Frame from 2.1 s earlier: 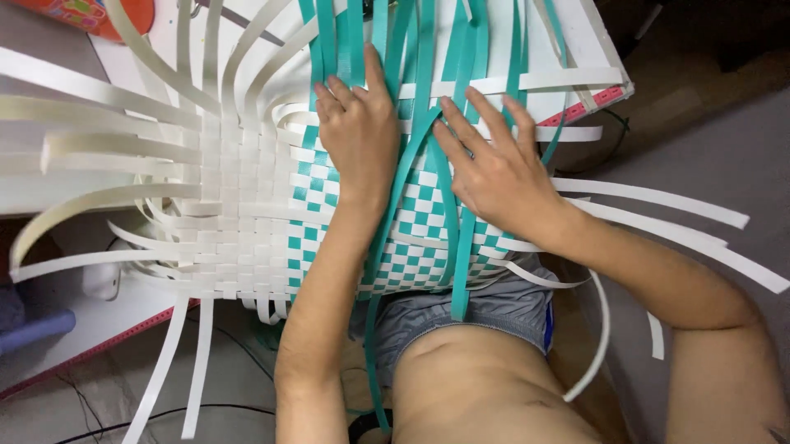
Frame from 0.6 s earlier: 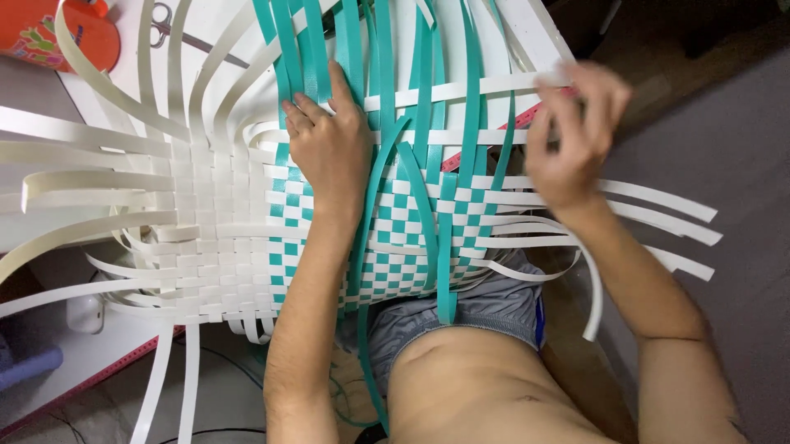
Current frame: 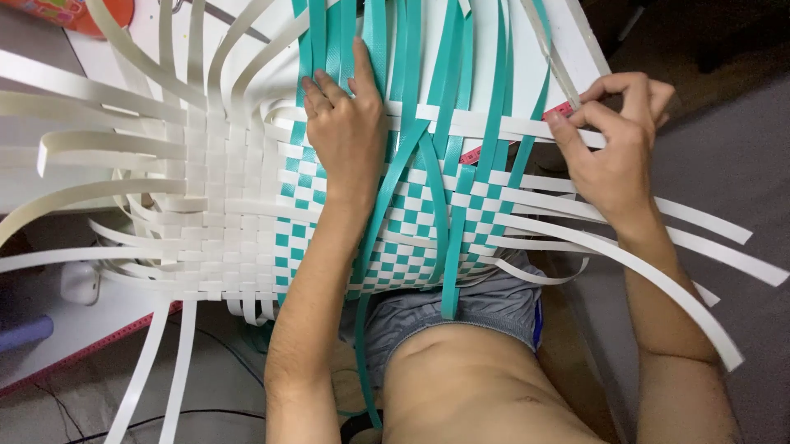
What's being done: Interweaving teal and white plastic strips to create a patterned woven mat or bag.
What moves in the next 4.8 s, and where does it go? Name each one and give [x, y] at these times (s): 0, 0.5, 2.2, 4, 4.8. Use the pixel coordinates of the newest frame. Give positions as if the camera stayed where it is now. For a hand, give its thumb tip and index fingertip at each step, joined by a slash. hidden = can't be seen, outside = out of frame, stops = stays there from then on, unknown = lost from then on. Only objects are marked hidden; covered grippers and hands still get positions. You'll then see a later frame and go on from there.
right hand: [547, 110]/[565, 127] [560, 114]/[587, 137] [440, 9]/[450, 4] [393, 252]/[385, 215] [401, 213]/[387, 175]

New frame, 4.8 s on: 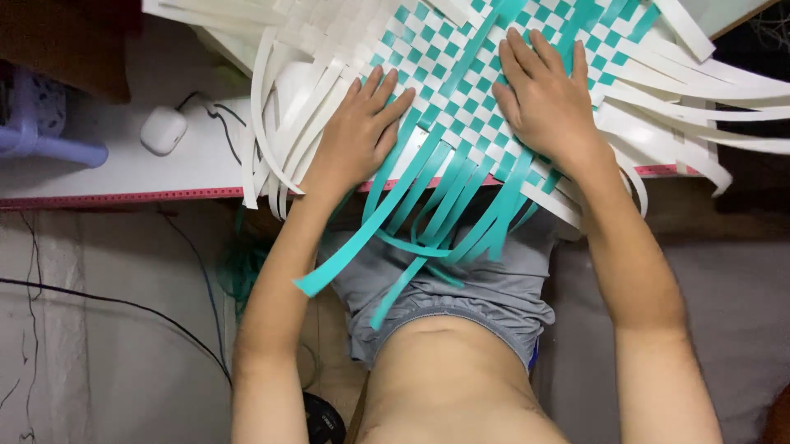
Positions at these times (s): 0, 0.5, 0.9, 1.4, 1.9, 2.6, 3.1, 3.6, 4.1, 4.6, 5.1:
teal and white woven mat: [438, 55] [444, 42] [443, 46] [423, 49] [425, 50] [430, 41] [432, 44] [433, 46] [433, 48] [432, 55] [438, 60]
left hand: [397, 120]/[414, 90] [392, 105]/[409, 76] [375, 131]/[391, 107] [380, 163]/[394, 138] [383, 172]/[397, 140] [283, 156]/[284, 126] [284, 142]/[274, 145] [252, 153]/[247, 148] [318, 186]/[329, 183] [326, 200]/[341, 187] [330, 195]/[343, 176]
right hand: [497, 86]/[502, 42] [500, 81]/[505, 42] [497, 84]/[501, 46] [484, 106]/[483, 62] [424, 144]/[421, 95] [430, 152]/[424, 112] [428, 152]/[423, 112] [429, 151]/[423, 111] [429, 151]/[424, 111] [430, 151]/[425, 113] [412, 299]/[392, 288]

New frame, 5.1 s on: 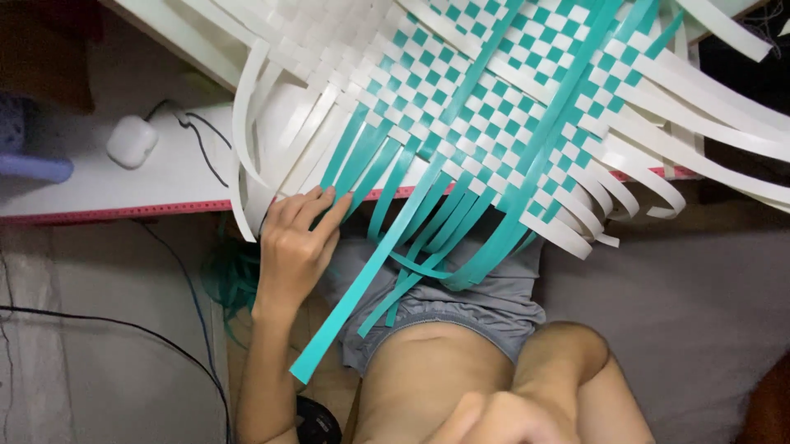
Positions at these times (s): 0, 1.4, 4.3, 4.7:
teal and white woven mat: [451, 74] [456, 69] [484, 89] [520, 94]
left hand: [334, 214]/[349, 196] [337, 208]/[348, 194] [454, 4]/outside outside
right hand: [437, 341]/[416, 329] [615, 140]/[600, 121] [546, 150]/[530, 114] [551, 147]/[535, 111]

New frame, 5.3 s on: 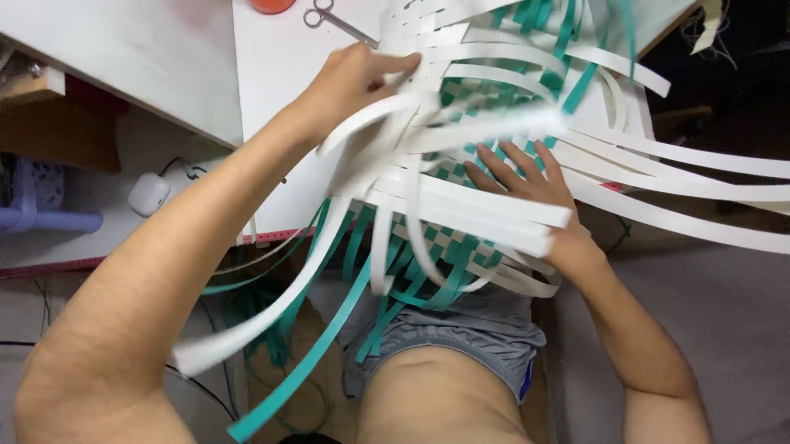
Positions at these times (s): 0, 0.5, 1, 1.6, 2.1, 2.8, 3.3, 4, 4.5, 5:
teal and white woven mat: [463, 142] [475, 138] [489, 141] [491, 144] [486, 149] [419, 153] [334, 132] [294, 137] [284, 129] [275, 40]
left hand: [390, 87]/[421, 58] [436, 140]/[446, 73] [495, 156]/[507, 117] [507, 166]/[519, 114] [493, 175]/[515, 119] [402, 135]/[424, 88] [248, 124]/[275, 111] [228, 113]/[234, 122] [187, 103]/[195, 109] outside
right hand: [481, 208]/[470, 164] [487, 201]/[476, 156] [519, 198]/[511, 151] [552, 209]/[552, 158] [529, 207]/[532, 174] [397, 147]/[424, 165] [311, 95]/[284, 94] [264, 44]/[265, 42] [250, 69]/[248, 76] [254, 71]/[231, 55]

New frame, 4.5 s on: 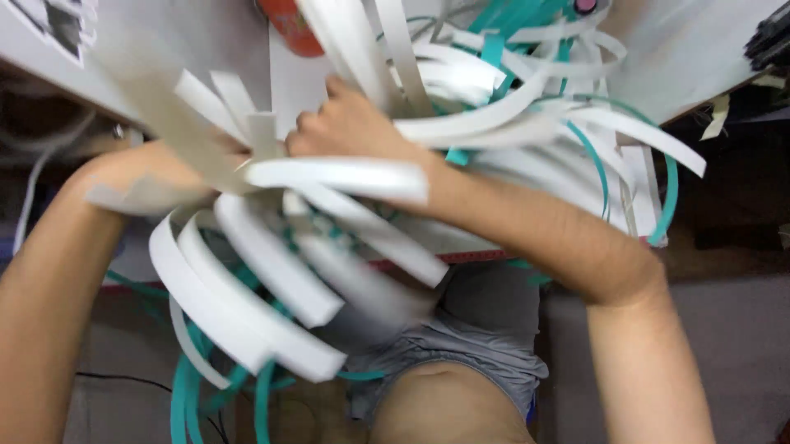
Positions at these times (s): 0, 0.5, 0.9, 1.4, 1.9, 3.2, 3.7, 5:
teal and white woven mat: [346, 203] [362, 144] [354, 165] [357, 189] [361, 189] [362, 195] [364, 190] [369, 198]
left hand: [266, 184]/[272, 188] [230, 84]/[219, 58] [399, 220]/[413, 182] [391, 208]/[403, 181] [396, 204]/[406, 179] [396, 210]/[408, 187] [396, 210]/[408, 184] [366, 181]/[383, 163]
right hand: [315, 147]/[315, 153] [343, 171]/[323, 156] [376, 217]/[370, 202] [430, 300]/[416, 285] [494, 357]/[497, 350] [523, 168]/[516, 156] [475, 134]/[459, 132] [476, 156]/[470, 150]

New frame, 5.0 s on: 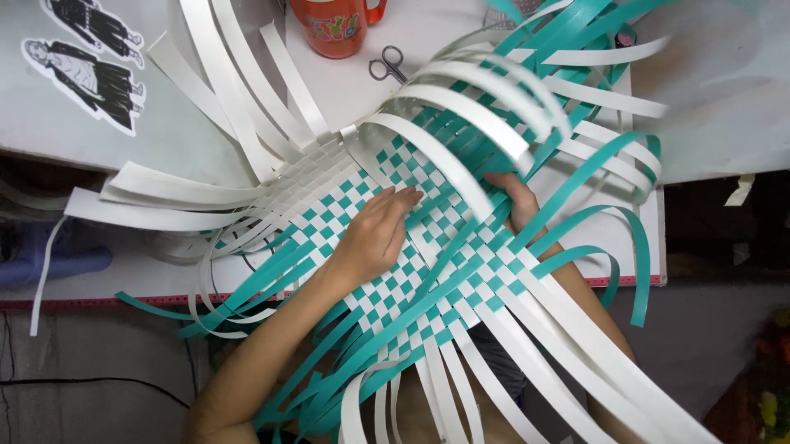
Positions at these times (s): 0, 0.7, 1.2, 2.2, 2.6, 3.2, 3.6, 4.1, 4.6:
teal and white woven mat: [389, 222] [400, 218] [409, 214] [398, 218] [392, 224] [397, 231] [399, 230] [397, 229] [396, 238]
left hand: [400, 219]/[420, 200] [413, 202]/[428, 201] [419, 200]/[434, 199] [443, 211]/[440, 171] [446, 209]/[439, 169] [447, 222]/[442, 177] [452, 232]/[454, 194] [448, 256]/[458, 231] [444, 257]/[448, 251]
right hand: [499, 179]/[490, 169] [598, 197]/[570, 188] [639, 129]/[617, 112] [566, 210]/[551, 231] [536, 262]/[538, 262] [527, 283]/[525, 278] [570, 280]/[566, 261] [551, 277]/[558, 248] [583, 239]/[560, 235]

